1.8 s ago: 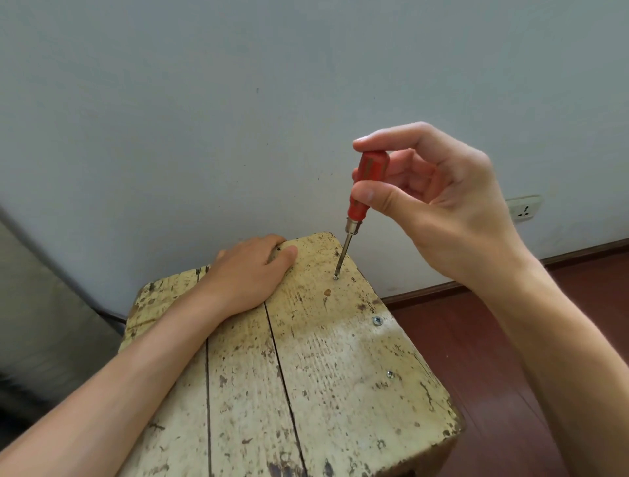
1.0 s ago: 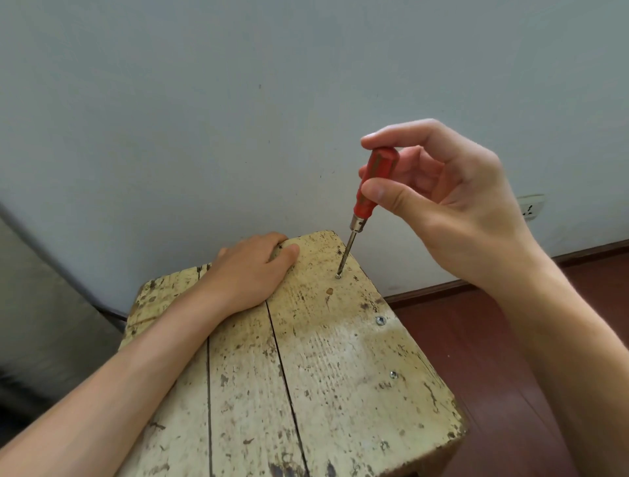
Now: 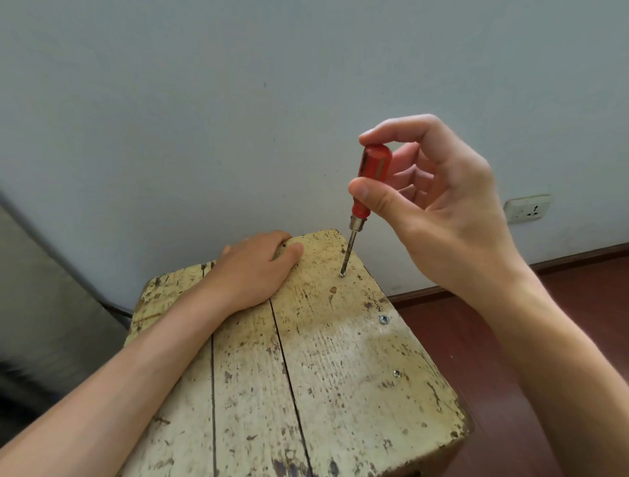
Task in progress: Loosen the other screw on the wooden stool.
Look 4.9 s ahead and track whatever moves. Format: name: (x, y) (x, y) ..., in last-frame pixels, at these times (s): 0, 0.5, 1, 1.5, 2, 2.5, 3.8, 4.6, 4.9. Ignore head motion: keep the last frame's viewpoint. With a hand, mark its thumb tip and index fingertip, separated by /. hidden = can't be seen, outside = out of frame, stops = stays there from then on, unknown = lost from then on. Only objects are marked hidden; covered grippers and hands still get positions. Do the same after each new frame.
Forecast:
right hand: (352, 188)/(363, 145) (363, 198)/(347, 156) (354, 187)/(352, 140) (366, 190)/(362, 144) (362, 186)/(348, 146) (358, 187)/(363, 148) (378, 183)/(360, 148) (380, 192)/(359, 150) (369, 194)/(360, 156)

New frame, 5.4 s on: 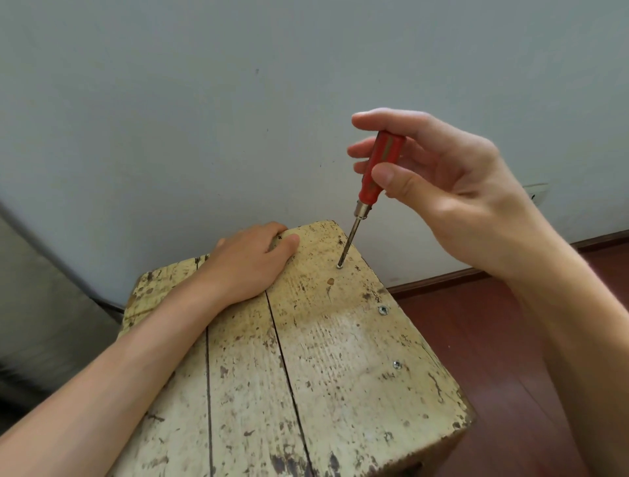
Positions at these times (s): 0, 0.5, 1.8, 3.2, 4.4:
right hand: (380, 174)/(360, 130) (349, 176)/(353, 133) (372, 177)/(352, 127) (348, 173)/(351, 125) (368, 180)/(355, 137)

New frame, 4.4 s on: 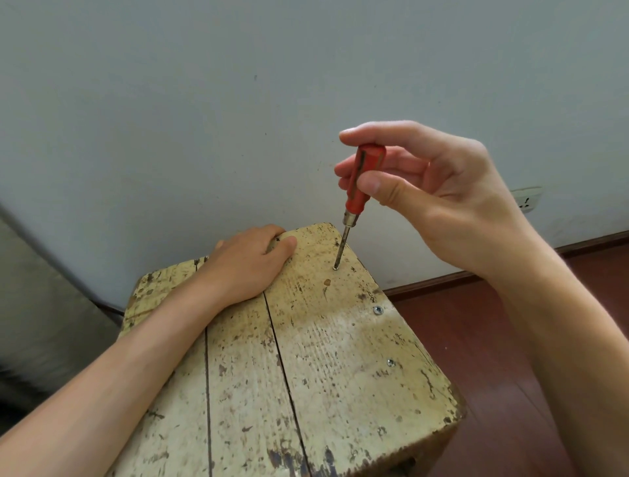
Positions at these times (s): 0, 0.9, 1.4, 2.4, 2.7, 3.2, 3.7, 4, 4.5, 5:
red-handled screwdriver: (355, 205) (355, 203) (351, 203) (351, 203) (350, 201) (352, 200) (345, 191) (347, 199) (337, 203) (327, 170)
left hand: (294, 234)/(291, 242) (294, 234)/(291, 242) (294, 233)/(292, 242) (295, 233)/(291, 242) (295, 233)/(291, 240) (294, 233)/(291, 242) (292, 225)/(289, 242) (292, 226)/(282, 255) (293, 230)/(292, 240) (301, 231)/(291, 230)
right hand: (363, 184)/(350, 143) (361, 181)/(348, 143) (351, 176)/(338, 145) (357, 179)/(342, 138) (349, 175)/(344, 138) (352, 178)/(344, 156) (339, 164)/(331, 139) (339, 175)/(339, 178) (328, 173)/(313, 165) (306, 152)/(303, 174)

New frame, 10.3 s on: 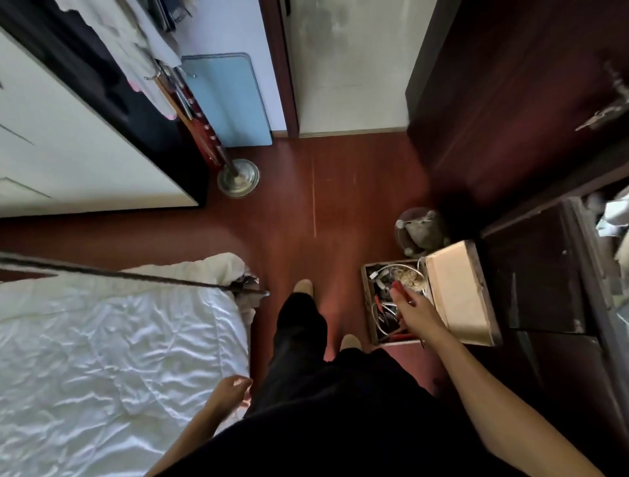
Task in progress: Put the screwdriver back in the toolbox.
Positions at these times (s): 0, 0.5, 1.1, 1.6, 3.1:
red-handled screwdriver: (410, 307) (398, 324) (405, 286) (341, 280) (386, 285)
left hand: (244, 391)/(249, 400) (262, 222)/(264, 232) (326, 177)/(321, 182) (360, 164)/(355, 169) (349, 236)/(345, 237)
right hand: (391, 292)/(391, 298) (389, 308)/(387, 319) (413, 264)/(407, 267) (351, 267)/(340, 271) (384, 279)/(389, 281)

